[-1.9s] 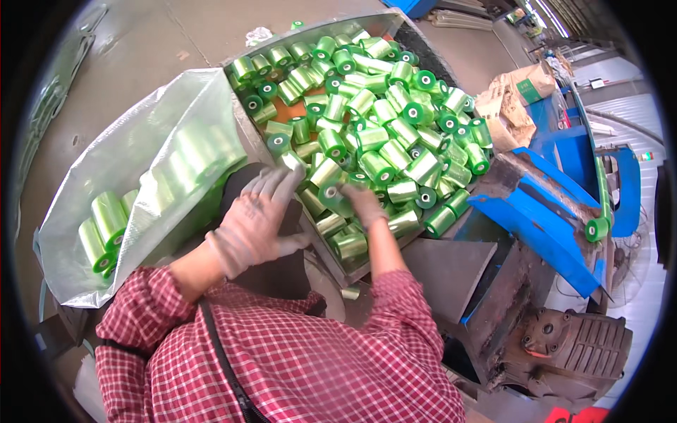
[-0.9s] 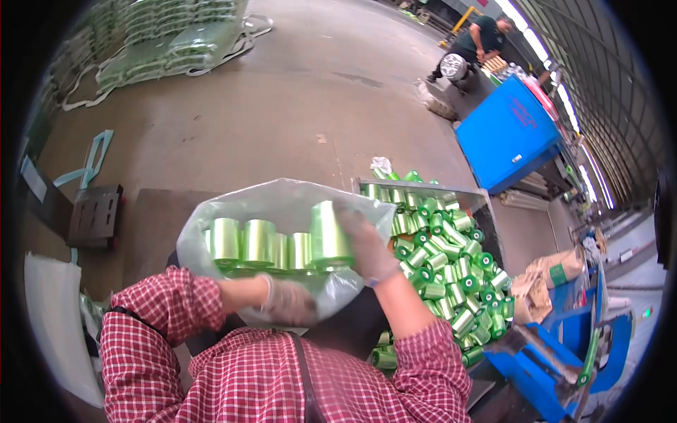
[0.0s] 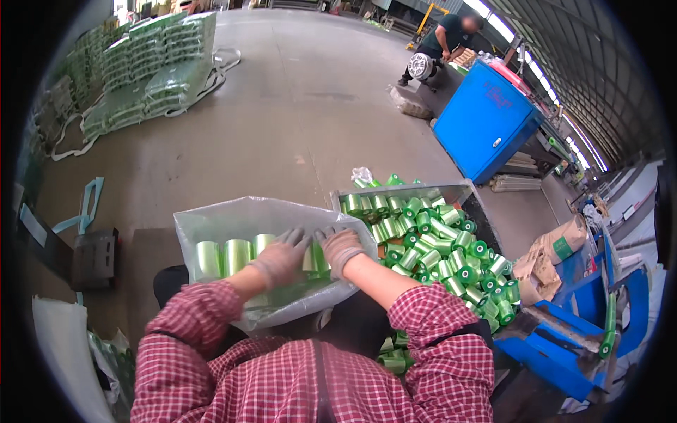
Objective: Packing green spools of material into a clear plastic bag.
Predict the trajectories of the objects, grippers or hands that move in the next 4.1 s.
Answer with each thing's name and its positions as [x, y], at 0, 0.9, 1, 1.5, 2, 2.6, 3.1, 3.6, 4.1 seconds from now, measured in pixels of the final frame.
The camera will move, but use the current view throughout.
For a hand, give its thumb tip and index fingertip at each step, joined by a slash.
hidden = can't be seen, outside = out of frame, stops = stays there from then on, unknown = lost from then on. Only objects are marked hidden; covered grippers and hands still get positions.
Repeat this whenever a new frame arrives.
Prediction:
clear plastic bag: [270, 262] [270, 262] [263, 263] [276, 266] [278, 259] [287, 237] [267, 246] [282, 244] [273, 232]
green spool: [323, 257] [336, 251] [336, 251] [336, 251] [336, 251] [336, 251] [336, 251] [336, 251] hidden
green spool: hidden [415, 281] [408, 244] [289, 245] [289, 245] [289, 245] [289, 245] [289, 245] [215, 236]
left hand: [301, 278]/[306, 233] [248, 299]/[255, 247] [253, 320]/[253, 298] [187, 283]/[182, 280] [186, 276]/[185, 271] [195, 267]/[198, 274] [129, 222]/[128, 224] [180, 262]/[196, 226] [171, 214]/[180, 205]
right hand: [339, 261]/[325, 226] [409, 286]/[421, 272] [391, 278]/[410, 224] [368, 244]/[393, 208] [371, 254]/[369, 244] [360, 257]/[351, 249] [405, 209]/[406, 197] [382, 259]/[381, 237] [232, 253]/[233, 225]

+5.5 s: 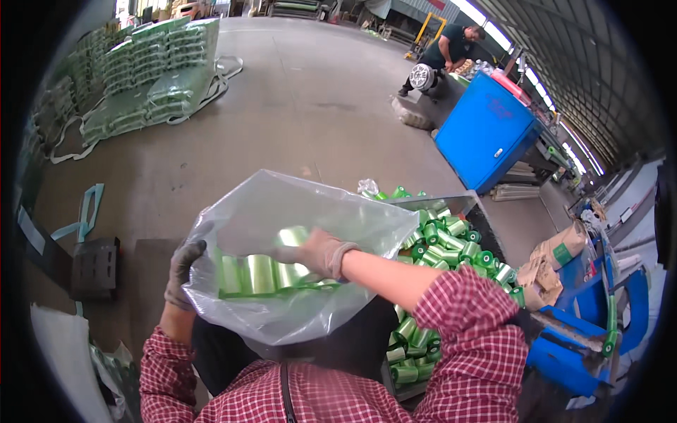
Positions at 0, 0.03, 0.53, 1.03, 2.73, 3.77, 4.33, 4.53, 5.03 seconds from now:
clear plastic bag: [291, 257] [293, 256] [288, 254] [329, 245] [293, 256] [285, 255] stops
green spool: [296, 249] [312, 253] hidden hidden hidden hidden hidden hidden hidden
green spool: hidden hidden hidden hidden hidden [435, 291] [285, 258] [309, 255] hidden
green spool: hidden hidden hidden hidden hidden hidden [455, 299] [405, 260] hidden
left hand: [194, 248]/[210, 226] [195, 247]/[211, 225] [186, 244]/[185, 231] [406, 329]/[418, 310] [276, 334]/[274, 326] [432, 311]/[432, 268] [307, 258]/[291, 246] [308, 263]/[296, 264] [182, 234]/[175, 224]
right hand: [281, 250]/[311, 240] [295, 253]/[326, 241] [370, 227]/[381, 227] [445, 282]/[459, 278] [252, 255]/[261, 248] [419, 306]/[417, 291] [476, 289]/[449, 284] [399, 270]/[395, 231] [393, 201]/[397, 199]

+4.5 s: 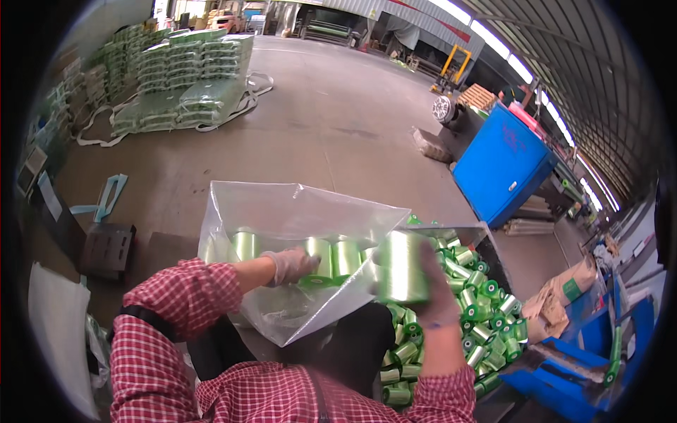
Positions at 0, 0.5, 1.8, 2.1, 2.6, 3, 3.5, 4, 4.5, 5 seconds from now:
clear plastic bag: [296, 259] [296, 257] [290, 255] [290, 255] [290, 255] [290, 255] [302, 249] [301, 262] [301, 266] [269, 298]
green spool: hidden hidden [264, 308] [283, 250] [346, 241] [346, 241] hidden hidden hidden hidden
green spool: hidden hidden [443, 331] [328, 239] [371, 245] [371, 245] [371, 245] [371, 245] hidden hidden
green spool: hidden hidden hidden hidden hidden [435, 306] [306, 249] [308, 245] hidden hidden
left hand: [315, 268]/[304, 269] [204, 217]/[199, 209] [255, 328]/[251, 273] [297, 246]/[275, 227] [297, 260]/[303, 249] [278, 267]/[274, 232] [282, 342]/[266, 320] [206, 203]/[220, 218] [217, 209]/[225, 223] [244, 286]/[246, 299]
right hand: [395, 275]/[395, 239] [399, 215]/[404, 215] [459, 328]/[441, 316] [328, 235]/[328, 218] [432, 247]/[434, 247] [427, 313]/[432, 300] [290, 232]/[322, 224] [405, 219]/[403, 228] [382, 200]/[386, 203] [359, 184]/[356, 195]

